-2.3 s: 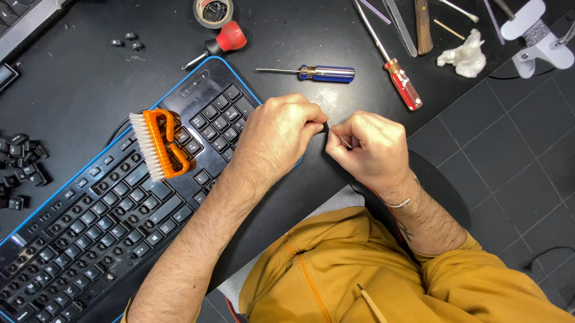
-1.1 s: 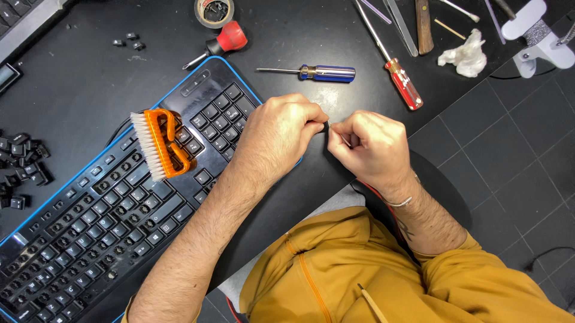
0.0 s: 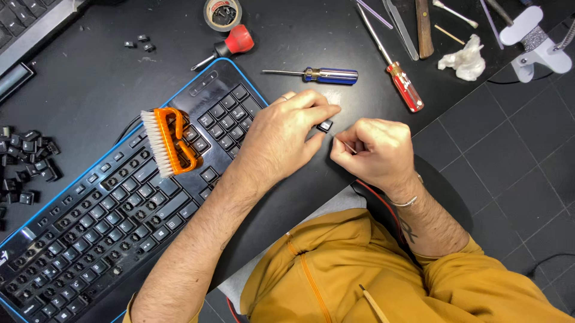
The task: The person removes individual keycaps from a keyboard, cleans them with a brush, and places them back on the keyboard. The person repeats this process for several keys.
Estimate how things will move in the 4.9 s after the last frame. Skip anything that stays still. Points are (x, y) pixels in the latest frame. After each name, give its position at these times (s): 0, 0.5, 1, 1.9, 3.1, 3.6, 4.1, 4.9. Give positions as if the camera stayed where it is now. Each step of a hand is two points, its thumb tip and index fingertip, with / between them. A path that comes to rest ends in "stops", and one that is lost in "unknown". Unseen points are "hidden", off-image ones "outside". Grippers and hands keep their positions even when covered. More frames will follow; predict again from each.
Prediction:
left hand: (320, 136)/(335, 115) (323, 132)/(331, 127) stops

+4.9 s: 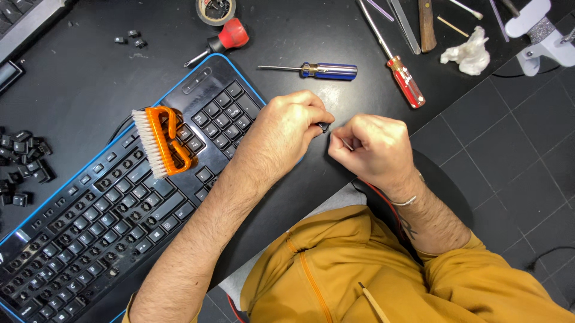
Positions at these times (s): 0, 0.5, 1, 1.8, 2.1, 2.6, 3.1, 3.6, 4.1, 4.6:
right hand: (337, 132)/(341, 138) (337, 131)/(342, 138) (337, 129)/(342, 136) (337, 134)/(342, 139) (337, 133)/(343, 142) (337, 134)/(340, 141) (336, 136)/(340, 141) (333, 137)/(341, 148) (334, 135)/(339, 147) (340, 120)/(345, 125)

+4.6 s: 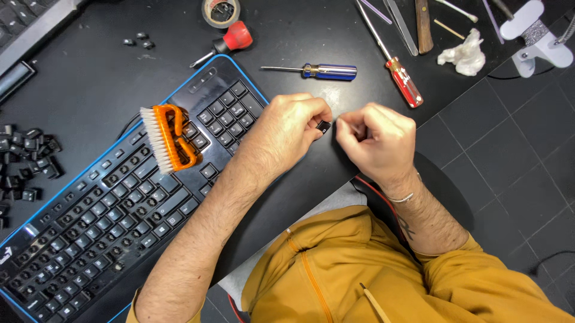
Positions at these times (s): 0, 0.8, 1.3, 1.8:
black keycap: (323, 127) (222, 79) (211, 68) (281, 72)
wooden toothpick: (344, 140) (349, 126) stops
orange brush with white bristles: (168, 138) (182, 150) (190, 156) (319, 116)
left hand: (319, 136)/(324, 122) (222, 91)/(213, 37) (216, 89)/(215, 53) (281, 84)/(277, 56)
right hand: (340, 119)/(344, 124) (225, 173)/(201, 116) (176, 174)/(178, 132) (307, 139)/(310, 93)

